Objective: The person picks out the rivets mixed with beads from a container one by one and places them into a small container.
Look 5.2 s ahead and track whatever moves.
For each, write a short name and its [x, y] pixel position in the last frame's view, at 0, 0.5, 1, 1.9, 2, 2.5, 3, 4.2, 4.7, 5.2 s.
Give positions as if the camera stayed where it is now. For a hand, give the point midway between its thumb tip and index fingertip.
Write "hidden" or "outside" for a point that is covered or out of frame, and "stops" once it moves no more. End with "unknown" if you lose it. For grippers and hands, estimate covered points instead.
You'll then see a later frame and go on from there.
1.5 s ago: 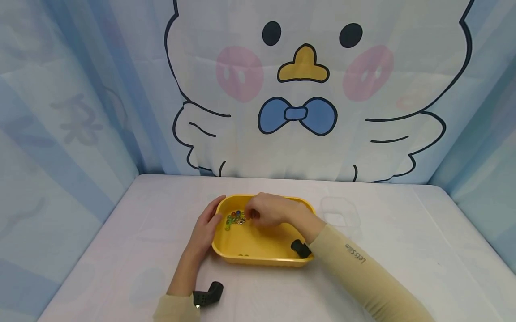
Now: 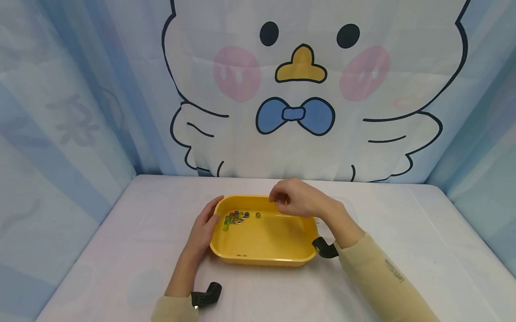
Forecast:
small silver rivet: [271, 200] [285, 198] [301, 198] [321, 201] [321, 201] hidden hidden hidden hidden hidden
right hand: [277, 204] [290, 202] [305, 201] [325, 204] [326, 205] [328, 204] [325, 203] [307, 189] [298, 186] [282, 185]

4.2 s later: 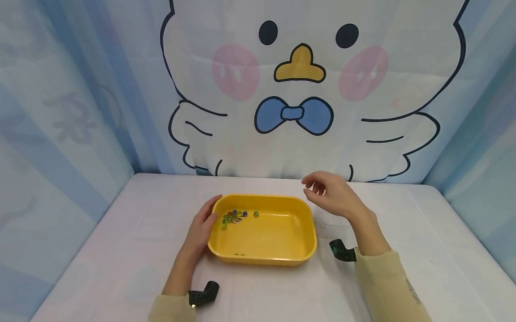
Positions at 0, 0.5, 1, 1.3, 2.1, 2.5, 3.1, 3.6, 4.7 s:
right hand: [305, 189] [296, 185] [280, 184] [272, 187] [256, 198] [251, 202] [246, 211] [245, 218] [245, 222]

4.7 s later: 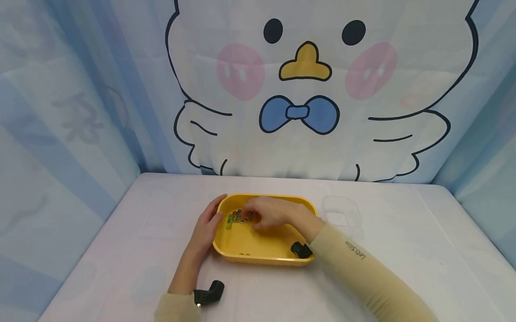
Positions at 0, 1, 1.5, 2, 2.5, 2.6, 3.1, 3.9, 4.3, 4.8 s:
small silver rivet: hidden hidden hidden hidden [246, 222] [246, 222] [247, 215] [259, 204] [267, 201] [277, 200]
right hand: [250, 222] [253, 227] [254, 229] [254, 227] [253, 224] [252, 223] [253, 216] [264, 207] [272, 204] [282, 203]

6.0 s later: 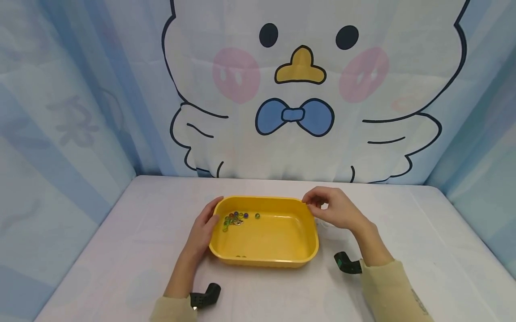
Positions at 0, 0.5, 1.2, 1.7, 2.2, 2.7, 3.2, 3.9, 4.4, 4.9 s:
small silver rivet: [303, 202] [318, 202] [333, 218] stops
right hand: [308, 205] [321, 204] [330, 204] [330, 203] [326, 202] [322, 198] [312, 195] [290, 190] [275, 190] [262, 196]

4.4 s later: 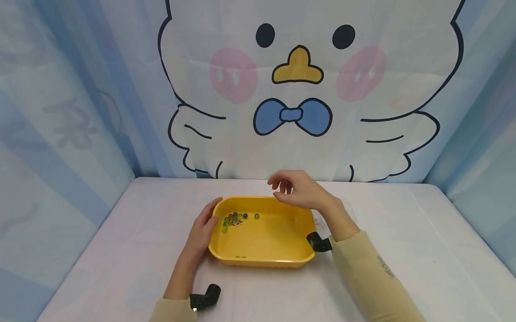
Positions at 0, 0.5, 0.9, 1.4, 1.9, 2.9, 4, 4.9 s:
right hand: [273, 190] [261, 196] [252, 203] [246, 209] [243, 214] [243, 223] [242, 230] [241, 228]

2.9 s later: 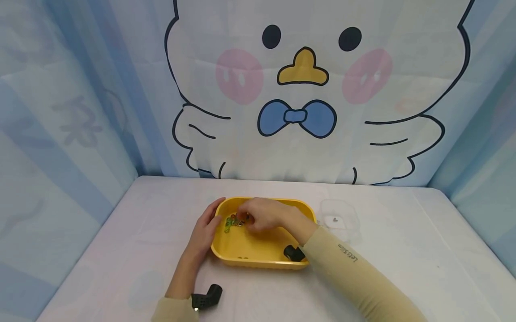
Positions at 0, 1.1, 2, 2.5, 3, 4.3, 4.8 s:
small silver rivet: hidden hidden [238, 226] [238, 219] [245, 212] [269, 204] [279, 203]
right hand: [245, 223] [245, 230] [244, 229] [244, 220] [250, 214] [273, 207] [283, 206]

